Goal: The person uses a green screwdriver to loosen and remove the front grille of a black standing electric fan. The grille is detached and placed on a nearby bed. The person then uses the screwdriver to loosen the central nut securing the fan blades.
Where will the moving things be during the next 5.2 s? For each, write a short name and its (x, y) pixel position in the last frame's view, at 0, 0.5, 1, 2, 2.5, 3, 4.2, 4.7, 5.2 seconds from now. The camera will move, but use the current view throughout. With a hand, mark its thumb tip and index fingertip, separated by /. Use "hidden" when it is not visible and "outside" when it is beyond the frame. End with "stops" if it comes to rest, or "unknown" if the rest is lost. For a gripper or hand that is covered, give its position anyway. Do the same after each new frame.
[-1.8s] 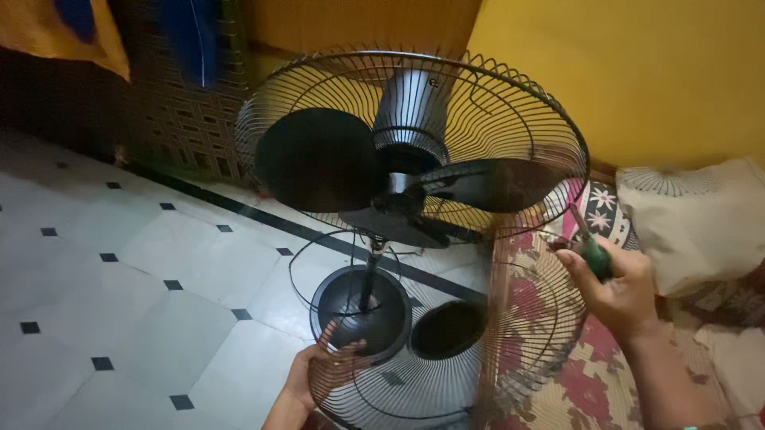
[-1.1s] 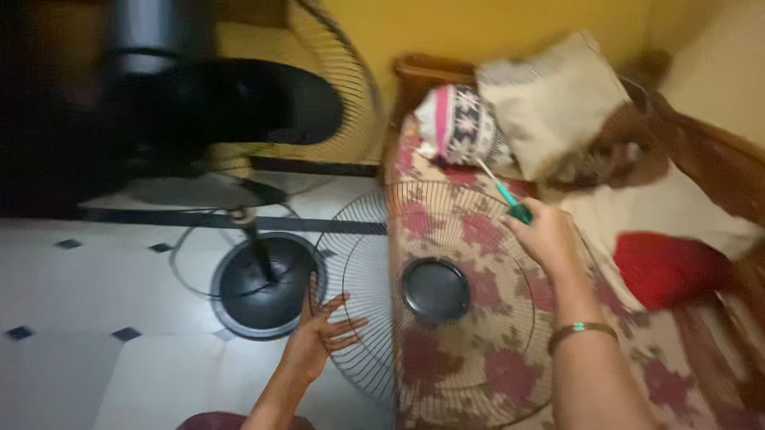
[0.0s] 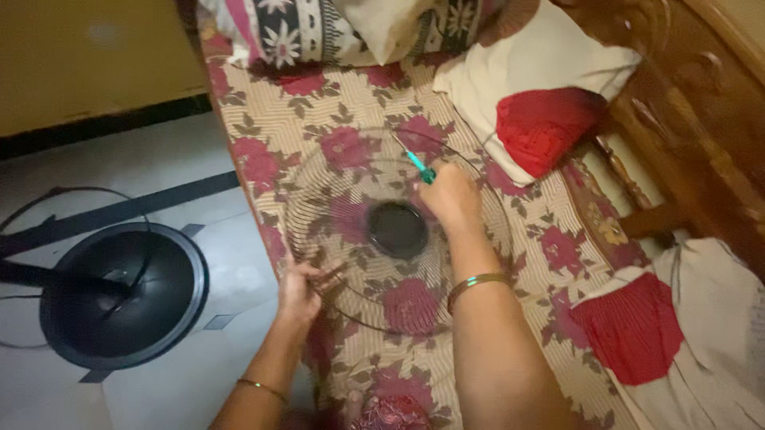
round wire front fan grille: (398, 229) (360, 204) (358, 199) (343, 250) stops
green screwdriver: (420, 165) (399, 167) (378, 142) hidden outside outside outside outside outside
left hand: (316, 272)/(286, 236) (277, 260)/(267, 233) (213, 293)/(219, 266) outside outside unknown
right hand: (417, 184)/(432, 176) (394, 176)/(416, 181) (375, 154)/(398, 154) unknown

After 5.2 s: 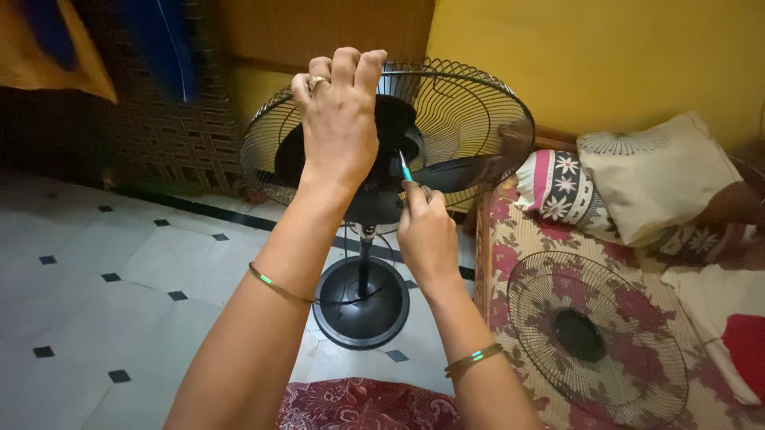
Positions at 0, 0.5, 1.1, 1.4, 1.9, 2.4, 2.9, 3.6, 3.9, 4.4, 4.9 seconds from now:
left hand: (360, 100)/(377, 47) (368, 90)/(380, 47) (389, 104)/(384, 49) (387, 104)/(386, 51) (388, 107)/(385, 50) (387, 107)/(386, 50) (382, 104)/(385, 52) (383, 104)/(384, 50) (387, 107)/(385, 51) (387, 109)/(385, 52) (376, 97)/(386, 53)
right hand: (407, 202)/(407, 180) (401, 202)/(399, 181) (403, 201)/(405, 179) (403, 203)/(405, 178) (404, 206)/(404, 179) (404, 204)/(407, 178) (403, 196)/(416, 189) (410, 199)/(412, 171) (412, 190)/(425, 175) (412, 201)/(411, 172) (409, 204)/(415, 176)

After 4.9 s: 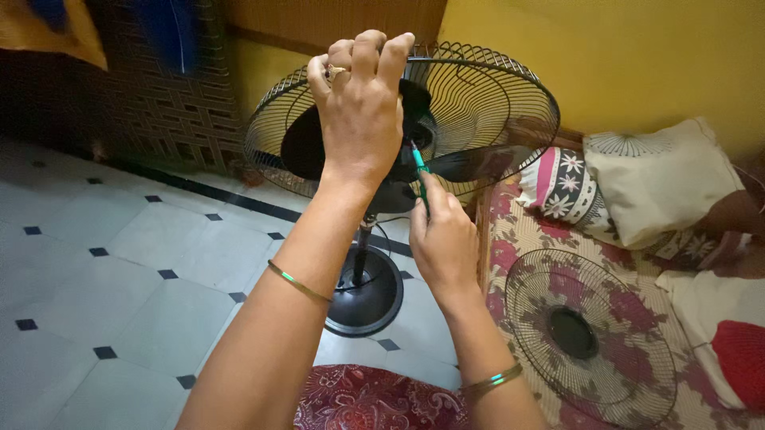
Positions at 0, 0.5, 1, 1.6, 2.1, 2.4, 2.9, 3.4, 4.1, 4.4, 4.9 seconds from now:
green screwdriver: (420, 162) (419, 164) (421, 165) (423, 176) (421, 172) (420, 175) (424, 189) (429, 181) (433, 182) (432, 179) (446, 240)
left hand: (390, 83)/(404, 34) (387, 83)/(403, 36) (387, 83)/(403, 38) (392, 93)/(402, 39) (391, 96)/(401, 43) (394, 98)/(402, 43) (395, 103)/(402, 47) (397, 107)/(401, 48) (401, 107)/(403, 47) (406, 106)/(402, 48) (431, 86)/(400, 45)
right hand: (419, 199)/(426, 169) (419, 203)/(424, 174) (420, 203)/(426, 175) (429, 204)/(426, 188) (418, 223)/(425, 186) (416, 229)/(424, 189) (418, 227)/(437, 190) (434, 215)/(445, 184) (442, 232)/(434, 196) (440, 219)/(446, 186) (449, 240)/(450, 240)

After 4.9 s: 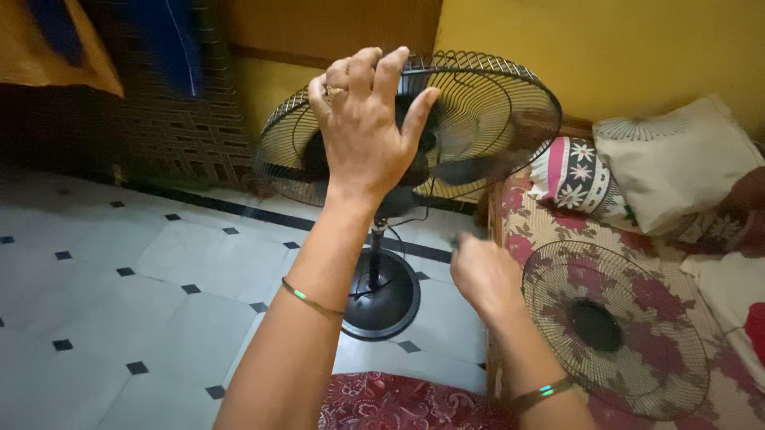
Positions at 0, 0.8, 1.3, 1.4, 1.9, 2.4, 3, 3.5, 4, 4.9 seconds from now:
green screwdriver: (457, 241) (463, 217) (469, 209) (468, 208) (469, 203) (471, 202) (472, 196) (461, 186) (478, 172) (387, 196)
left hand: (432, 89)/(398, 50) (426, 87)/(397, 51) (423, 87)/(397, 50) (420, 87)/(397, 50) (416, 87)/(397, 48) (416, 87)/(397, 49) (416, 88)/(398, 47) (415, 82)/(396, 45) (418, 80)/(396, 46) (407, 44)/(392, 52)
right hand: (459, 242)/(461, 241) (481, 231)/(480, 212) (486, 222)/(484, 200) (486, 221)/(484, 197) (488, 221)/(486, 198) (487, 217)/(483, 192) (494, 211)/(492, 187) (490, 212)/(484, 186) (508, 203)/(508, 181) (411, 232)/(399, 207)

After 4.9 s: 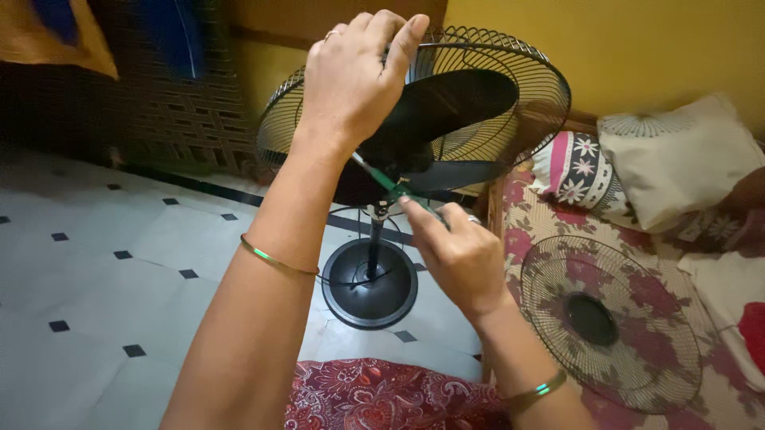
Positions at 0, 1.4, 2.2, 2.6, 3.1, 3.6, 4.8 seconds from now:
green screwdriver: (391, 186) (506, 182) (519, 167) (520, 171) (466, 180) (472, 162) (469, 194)
right hand: (414, 224)/(403, 198) (520, 190)/(524, 169) (540, 179)/(543, 162) (545, 181)/(554, 163) (491, 206)/(499, 184) (487, 214)/(491, 199) (488, 210)/(493, 188)

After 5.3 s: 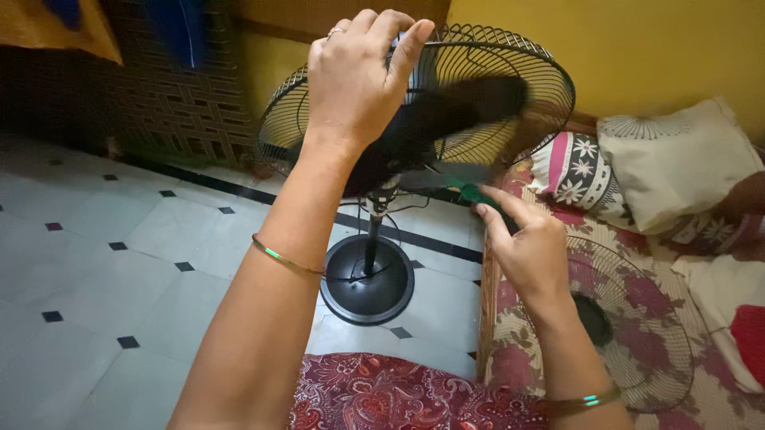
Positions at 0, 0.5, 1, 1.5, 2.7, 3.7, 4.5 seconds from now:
green screwdriver: (467, 192) (467, 192) (463, 192) (463, 193) (458, 193) (455, 196) (427, 172)
right hand: (480, 206)/(486, 187) (480, 207)/(485, 189) (479, 209)/(484, 188) (477, 208)/(483, 189) (472, 208)/(478, 188) (468, 209)/(473, 189) (447, 213)/(447, 182)

